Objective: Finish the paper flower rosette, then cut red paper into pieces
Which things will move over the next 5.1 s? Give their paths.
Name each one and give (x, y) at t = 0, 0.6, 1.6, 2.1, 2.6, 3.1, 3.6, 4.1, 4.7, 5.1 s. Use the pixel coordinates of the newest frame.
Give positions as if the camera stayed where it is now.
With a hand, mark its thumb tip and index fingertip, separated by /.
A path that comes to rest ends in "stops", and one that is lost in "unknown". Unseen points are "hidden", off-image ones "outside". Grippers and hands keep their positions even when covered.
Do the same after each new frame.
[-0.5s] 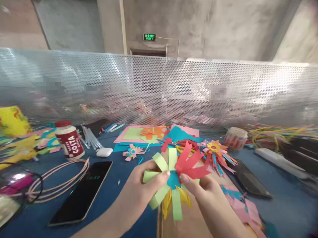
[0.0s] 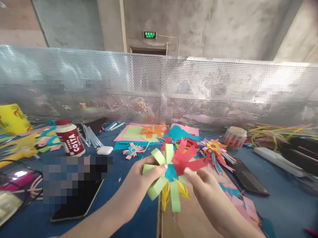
multicolored paper flower rosette: (171, 173) (173, 156) (150, 208) (150, 213) stops
small blue paper loop: hidden hidden hidden hidden (142, 186) (143, 192) stops
left hand: (166, 164)/(169, 164) (148, 140)/(164, 152) (139, 154)/(138, 156) (142, 152)/(141, 155) (144, 180)/(147, 180) (146, 187)/(148, 189) stops
right hand: (185, 167)/(182, 177) (187, 160)/(181, 156) (157, 203)/(162, 213) (162, 163)/(164, 171) (163, 174)/(161, 183) (165, 179)/(163, 187) (166, 180)/(162, 188) (167, 182)/(164, 192) (165, 184)/(164, 194) (166, 186)/(166, 196)

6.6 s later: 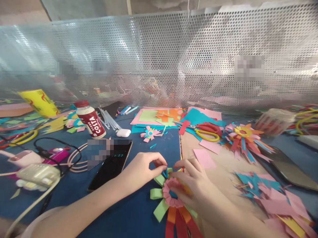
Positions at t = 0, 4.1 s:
left hand: (165, 168)/(168, 169) (168, 172)/(171, 176)
right hand: (174, 184)/(169, 180) (179, 190)/(172, 189)

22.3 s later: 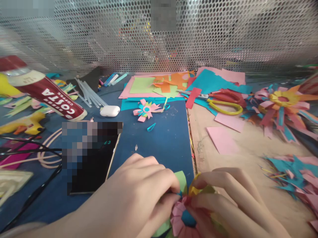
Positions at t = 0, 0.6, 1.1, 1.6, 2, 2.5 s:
small blue paper loop: (180, 194) (177, 188) (177, 189) (176, 187) (177, 189) (176, 186)
left hand: (171, 192)/(171, 200) (171, 186)/(173, 187) (174, 186)/(177, 193) (172, 185)/(173, 187) (174, 182)/(175, 187) (172, 186)/(170, 189)

